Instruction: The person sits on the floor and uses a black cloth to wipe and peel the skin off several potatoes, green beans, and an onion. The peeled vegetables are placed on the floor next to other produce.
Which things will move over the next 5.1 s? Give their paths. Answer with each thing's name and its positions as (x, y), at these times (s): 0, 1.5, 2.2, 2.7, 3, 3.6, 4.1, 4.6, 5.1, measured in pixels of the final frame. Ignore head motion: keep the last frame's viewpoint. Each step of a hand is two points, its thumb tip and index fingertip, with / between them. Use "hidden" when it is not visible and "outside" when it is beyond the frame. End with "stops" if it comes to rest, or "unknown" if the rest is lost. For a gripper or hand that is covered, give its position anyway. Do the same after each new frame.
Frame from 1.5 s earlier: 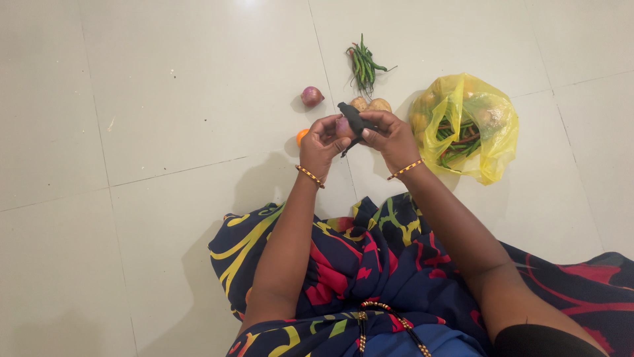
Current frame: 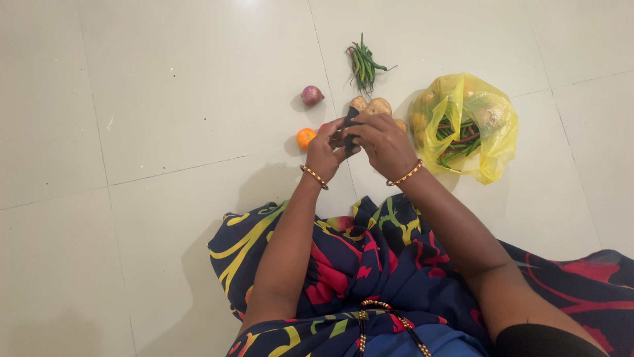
red onion: (343, 136) (345, 133) (344, 127) (341, 125) (347, 127) (341, 123) (340, 124) (347, 128) (342, 125)
black cloth: (351, 130) (351, 127) (364, 125) (354, 123) (368, 123) (351, 120) (347, 121) (365, 123) (353, 123)
left hand: (356, 148)/(350, 119) (358, 146)/(346, 119) (351, 142)/(339, 118) (349, 137)/(334, 120) (340, 129)/(337, 120) (346, 135)/(340, 112) (350, 139)/(340, 112) (352, 142)/(343, 117) (347, 137)/(338, 124)
right hand: (358, 139)/(350, 129) (360, 136)/(353, 125) (360, 131)/(361, 115) (355, 136)/(357, 124) (365, 130)/(365, 116) (356, 134)/(355, 122) (355, 135)/(353, 126) (363, 131)/(362, 116) (358, 133)/(355, 121)

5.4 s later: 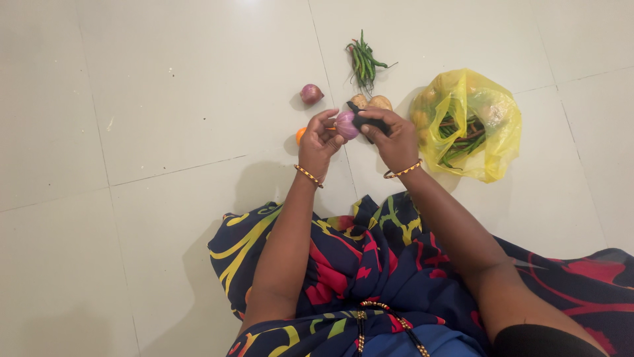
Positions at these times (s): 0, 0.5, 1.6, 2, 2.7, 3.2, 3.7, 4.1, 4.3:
red onion: (347, 125) (339, 124) (345, 126) (345, 130) (349, 129) (338, 138) (343, 135) (349, 132) (349, 128)
black cloth: (368, 122) (348, 121) (356, 130) (361, 130) (366, 125) (350, 137) (357, 131) (366, 131) (366, 127)
left hand: (346, 137)/(336, 113) (340, 132)/(334, 123) (349, 138)/(345, 119) (351, 145)/(345, 120) (352, 141)/(345, 117) (337, 130)/(341, 125) (348, 139)/(342, 122) (354, 146)/(346, 122) (351, 137)/(346, 118)
right hand: (364, 129)/(363, 114) (354, 135)/(351, 128) (356, 142)/(354, 125) (357, 140)/(355, 122) (360, 139)/(360, 112) (356, 147)/(348, 127) (358, 142)/(354, 119) (359, 142)/(358, 119) (361, 142)/(359, 115)

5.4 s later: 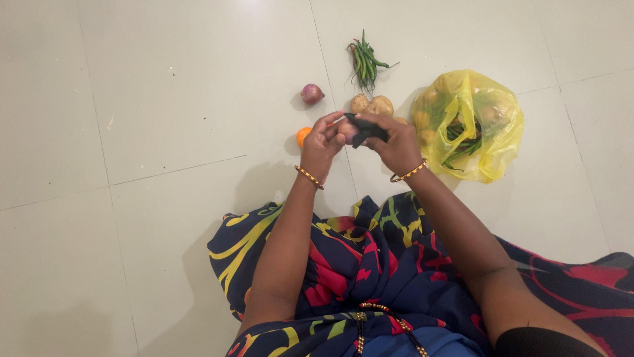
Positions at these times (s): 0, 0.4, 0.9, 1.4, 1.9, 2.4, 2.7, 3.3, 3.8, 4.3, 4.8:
left hand: (346, 134)/(342, 112) (349, 139)/(344, 122) (354, 149)/(348, 122) (355, 142)/(348, 114) (354, 142)/(348, 117) (354, 145)/(345, 116) (354, 142)/(348, 119) (357, 150)/(347, 119) (360, 155)/(353, 122) (361, 151)/(347, 122) (361, 157)/(348, 125)
right hand: (364, 143)/(361, 115) (362, 146)/(356, 120) (362, 141)/(362, 119) (361, 141)/(363, 114) (362, 144)/(362, 118) (361, 142)/(363, 118) (360, 142)/(361, 119) (360, 141)/(361, 121) (360, 143)/(360, 124) (361, 149)/(360, 126) (365, 144)/(365, 128)

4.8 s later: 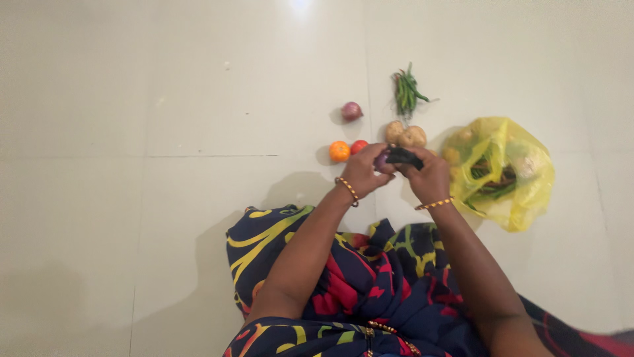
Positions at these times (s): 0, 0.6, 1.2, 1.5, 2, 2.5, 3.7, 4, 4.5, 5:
red onion: (384, 162) (386, 160) (373, 143) (380, 147) (380, 158) (344, 167) (333, 114) (333, 113) (333, 106) (333, 106)
black cloth: (402, 158) (407, 153) (407, 173) (400, 167) (392, 166) (354, 169) hidden hidden hidden hidden
left hand: (395, 177)/(388, 145) (394, 175)/(389, 143) (384, 150)/(371, 132) (391, 155)/(379, 136) (390, 164)/(367, 130) (287, 113)/(287, 109) (295, 114)/(296, 110) (297, 114)/(297, 109) (298, 115)/(299, 111) (298, 119)/(296, 114)
right hand: (400, 165)/(403, 150) (401, 157)/(409, 141) (391, 162)/(394, 155) (381, 160)/(394, 132) (373, 171)/(378, 144) (344, 179)/(341, 156) (337, 119)/(333, 111) (336, 125)/(331, 106) (329, 142)/(326, 127) (415, 234)/(416, 226)

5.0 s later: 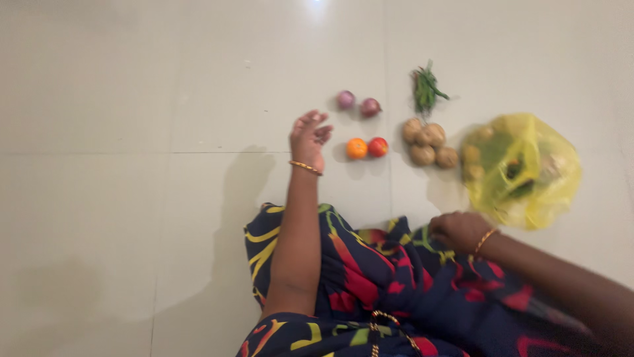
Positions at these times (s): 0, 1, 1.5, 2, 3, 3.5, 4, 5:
black cloth: hidden hidden hidden hidden (446, 152) (398, 155) (413, 151) (398, 151)
brown potato: hidden hidden hidden hidden (376, 158) (379, 159) (393, 155) (380, 156)
left hand: (317, 117)/(315, 113) (331, 124)/(329, 119) (330, 127)/(328, 121) (330, 127)/(329, 123) (370, 141)/(380, 146) (387, 154)/(391, 145) (393, 156)/(395, 144) (384, 162)/(378, 146)
right hand: (433, 237)/(434, 230) (490, 185)/(487, 178) (474, 181)/(481, 174) (477, 192)/(481, 195) (439, 136)/(441, 126) (397, 167)/(392, 150) (414, 158)/(411, 140) (403, 161)/(397, 141)

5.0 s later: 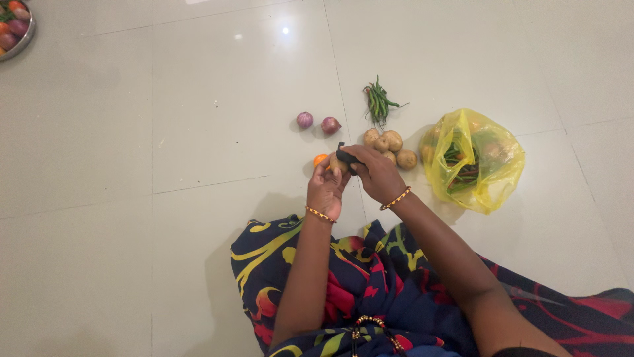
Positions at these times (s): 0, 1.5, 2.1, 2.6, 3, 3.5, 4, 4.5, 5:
black cloth: (348, 157) (359, 152) (348, 156) (350, 158) (363, 155) (350, 160) (356, 165) (361, 161) (361, 162)
brown potato: (338, 164) (351, 164) (344, 166) (346, 167) (352, 163) (348, 169) stops
left hand: (341, 168)/(335, 155) (346, 166)/(343, 158) (347, 166)/(343, 155) (348, 166)/(342, 157) (348, 167)/(350, 155) (348, 166)/(344, 157) (351, 170)/(348, 156) stops
right hand: (355, 165)/(344, 147) (370, 160)/(359, 147) (360, 171)/(348, 157) (350, 171)/(351, 161) (363, 162)/(362, 147) (353, 172)/(349, 158) (356, 174)/(350, 155) (357, 170)/(356, 154) (356, 170)/(356, 154)

